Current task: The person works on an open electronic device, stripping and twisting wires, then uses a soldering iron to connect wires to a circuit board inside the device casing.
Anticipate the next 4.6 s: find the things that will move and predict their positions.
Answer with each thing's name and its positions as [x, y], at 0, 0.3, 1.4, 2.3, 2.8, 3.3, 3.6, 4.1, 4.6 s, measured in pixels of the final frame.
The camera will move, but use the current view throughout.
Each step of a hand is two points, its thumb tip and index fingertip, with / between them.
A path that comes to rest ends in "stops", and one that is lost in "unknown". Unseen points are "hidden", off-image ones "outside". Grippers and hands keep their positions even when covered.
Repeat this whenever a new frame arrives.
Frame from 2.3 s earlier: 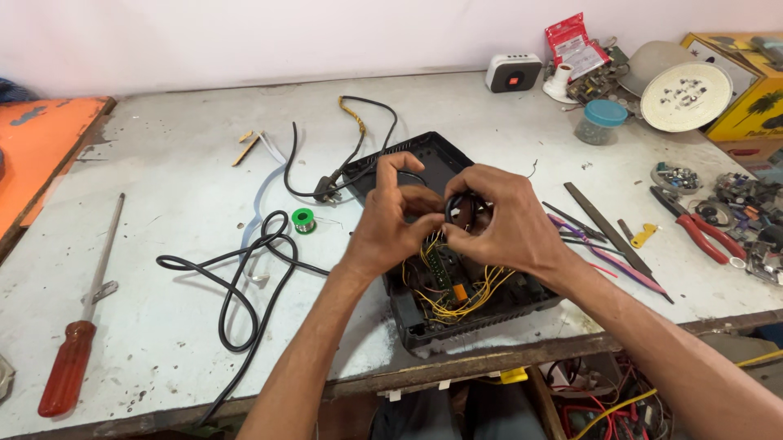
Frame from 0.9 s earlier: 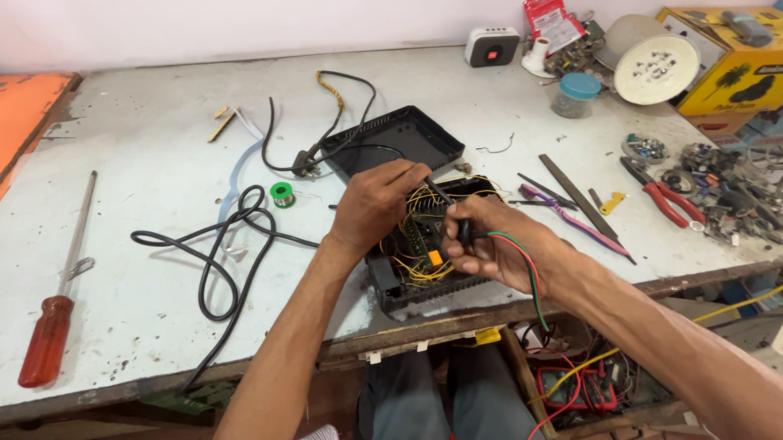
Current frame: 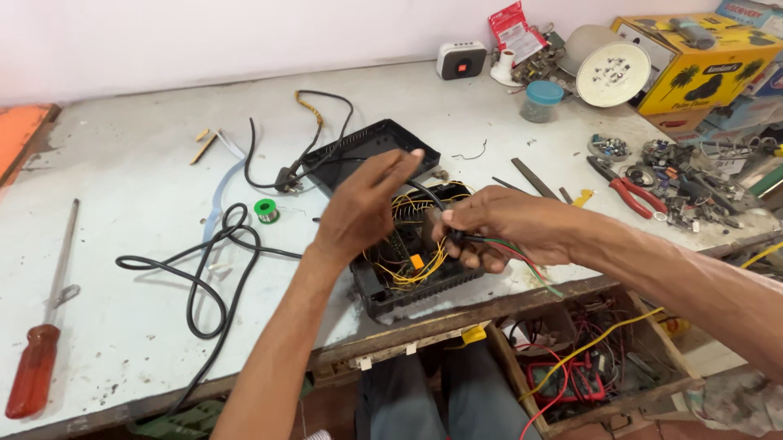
black power cable with red and green wire ends: [230, 233] [229, 240] [227, 242] [218, 243] [232, 238] [205, 236] [214, 235] [200, 292] [195, 297]
left hand: [385, 187]/[417, 155] [413, 207]/[429, 194] [364, 166]/[355, 192] [302, 153]/[299, 160] [333, 258]/[331, 257] [272, 284]/[286, 273] [331, 276]/[329, 246] [313, 275]/[318, 247] [319, 278]/[323, 234]
right hand: [448, 213]/[444, 240] [445, 207]/[440, 234] [408, 226]/[394, 265] [442, 230]/[435, 215] [439, 282]/[434, 267] [447, 278]/[439, 261] [453, 233]/[449, 224] [419, 215]/[415, 203] [393, 176]/[389, 172]

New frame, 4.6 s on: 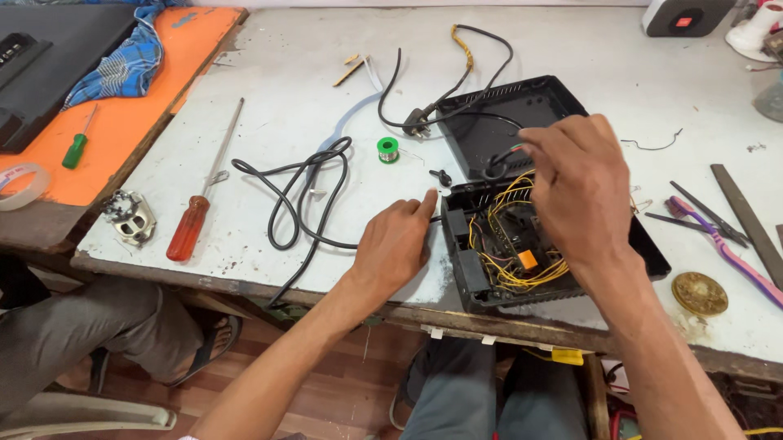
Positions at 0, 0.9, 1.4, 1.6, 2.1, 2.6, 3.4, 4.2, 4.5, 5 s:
black power cable with red and green wire ends: [297, 218] [287, 227] [288, 247] [290, 249] [294, 253] [289, 247] [293, 176] [305, 160] [307, 165] [302, 166]
green circuit board with orange relay: [509, 237] [509, 237] [509, 237] [509, 237] [509, 237] [509, 237] [509, 237] [512, 214] [511, 218] [516, 213]
left hand: [414, 234]/[431, 190] [418, 222]/[438, 182] [425, 208]/[448, 177] [421, 209]/[450, 174] [425, 209]/[445, 184] [434, 207]/[436, 196] [493, 205]/[510, 194] [480, 180]/[485, 172] stops
right hand: [529, 147]/[526, 141] [491, 202]/[497, 190] [485, 193]/[491, 182] [490, 191]/[491, 184] [485, 195]/[487, 185] [536, 195]/[534, 182] [525, 249]/[543, 190] [527, 241]/[532, 202] [516, 236]/[525, 216] [521, 220]/[526, 215]

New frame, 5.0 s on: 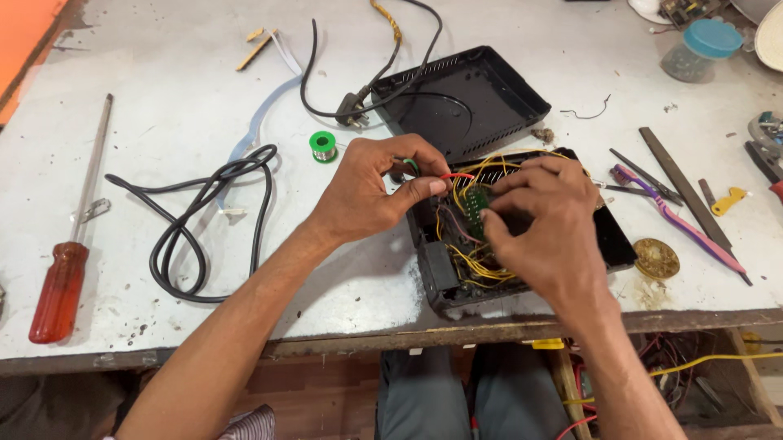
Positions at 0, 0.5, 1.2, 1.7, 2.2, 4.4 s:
black power cable with red and green wire ends: [208, 196] [215, 194] [225, 198] [230, 195] [233, 190] [226, 190]
green circuit board with orange relay: [480, 210] [489, 214] [478, 213] [480, 211] [491, 224] [491, 224]
left hand: [444, 188]/[444, 178] [438, 186]/[452, 172] [431, 207]/[442, 199] [440, 221]/[445, 213] [471, 249]/[471, 234] [471, 226]/[495, 213]
right hand: [488, 219]/[493, 212] [495, 212]/[503, 190] [468, 252]/[467, 243] [469, 237]/[475, 228] [672, 274]/[676, 272] outside

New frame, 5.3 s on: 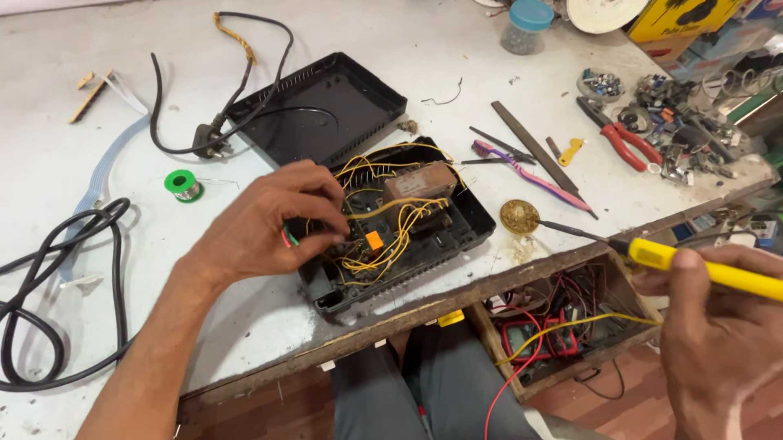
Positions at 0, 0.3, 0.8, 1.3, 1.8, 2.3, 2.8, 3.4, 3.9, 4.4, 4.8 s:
black power cable with red and green wire ends: [49, 248] [56, 251] [24, 275] [15, 272] [18, 277] [19, 271] stops
yellow soldering iron: [661, 257] [636, 254] [589, 218] [561, 308] [508, 318] [474, 315] [436, 324] [434, 322] [435, 326] [436, 325] [430, 331]
left hand: [335, 248]/[341, 230] [333, 246]/[337, 227] [312, 241]/[334, 232] [331, 243]/[339, 225] [302, 199]/[330, 178] [325, 251]/[341, 244] [324, 246]/[322, 241] stops
right hand: [689, 263]/[694, 264] [656, 251]/[665, 255] [604, 276]/[597, 274] [590, 312]/[560, 304] [549, 322]/[522, 324] [510, 339]/[502, 316] [459, 339]/[468, 325] [456, 335]/[465, 318] [459, 348]/[468, 323] [466, 346]/[471, 323] [452, 349]/[476, 333]

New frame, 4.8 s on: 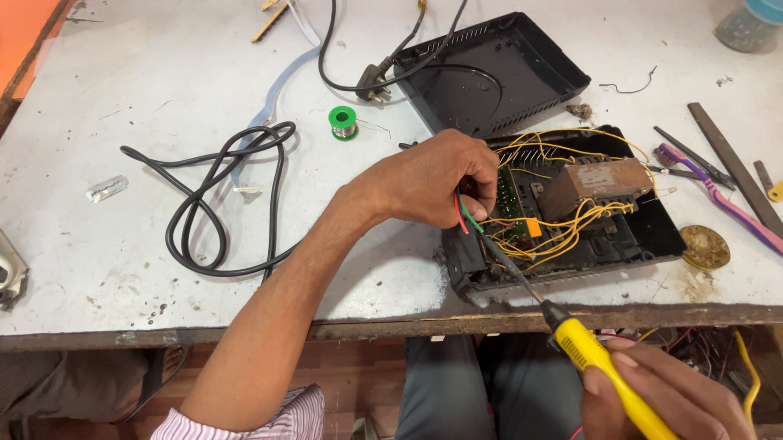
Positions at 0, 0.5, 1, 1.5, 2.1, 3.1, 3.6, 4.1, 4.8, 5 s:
yellow soldering iron: [571, 337] [553, 339] [545, 339] [553, 321] [558, 314] [606, 357] [598, 350] [624, 375] [654, 378] [697, 348]
left hand: [476, 216]/[476, 211] [474, 217]/[478, 210] [472, 218]/[480, 213] [473, 217]/[480, 212] [472, 214]/[479, 212] [480, 207]/[481, 197] [475, 194]/[493, 193] [470, 214]/[490, 211] [458, 213]/[505, 231] [470, 212]/[515, 221]
right hand: [593, 364]/[635, 358] [558, 369]/[598, 364] [543, 359]/[590, 367] [562, 337]/[595, 353] [567, 316]/[599, 336] [614, 371]/[610, 360] [630, 354]/[665, 367] [659, 380]/[663, 390] [657, 380]/[663, 385] [673, 366]/[690, 364]

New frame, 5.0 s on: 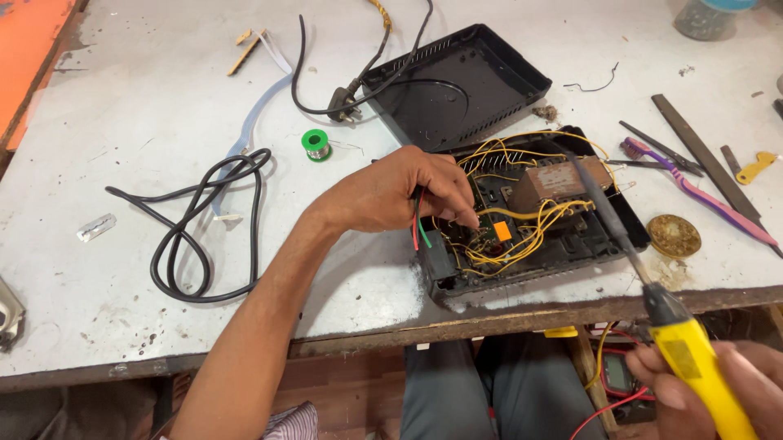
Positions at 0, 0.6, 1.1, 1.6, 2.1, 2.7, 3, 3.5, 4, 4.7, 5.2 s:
yellow soldering iron: [675, 332] [586, 195] [555, 188] [561, 191] [674, 265] [620, 353] [582, 328] [569, 321] [560, 320] [572, 321] [558, 319]
left hand: [439, 216]/[480, 222] [463, 225]/[482, 208] [458, 227]/[474, 210] [460, 228]/[471, 210] [450, 231]/[460, 201] [451, 227]/[460, 216] [451, 223]/[461, 215] [450, 222]/[460, 214] [450, 218]/[461, 214] [442, 216]/[458, 215] [440, 217]/[457, 215]
right hand: [653, 353]/[669, 349] [470, 242]/[538, 230] [462, 237]/[488, 230] [464, 231]/[511, 217] [609, 318]/[643, 313] [710, 387]/[659, 337] [662, 371]/[617, 325] [641, 344]/[610, 315] [614, 350]/[594, 312] [630, 334]/[594, 297] [621, 338]/[594, 311]

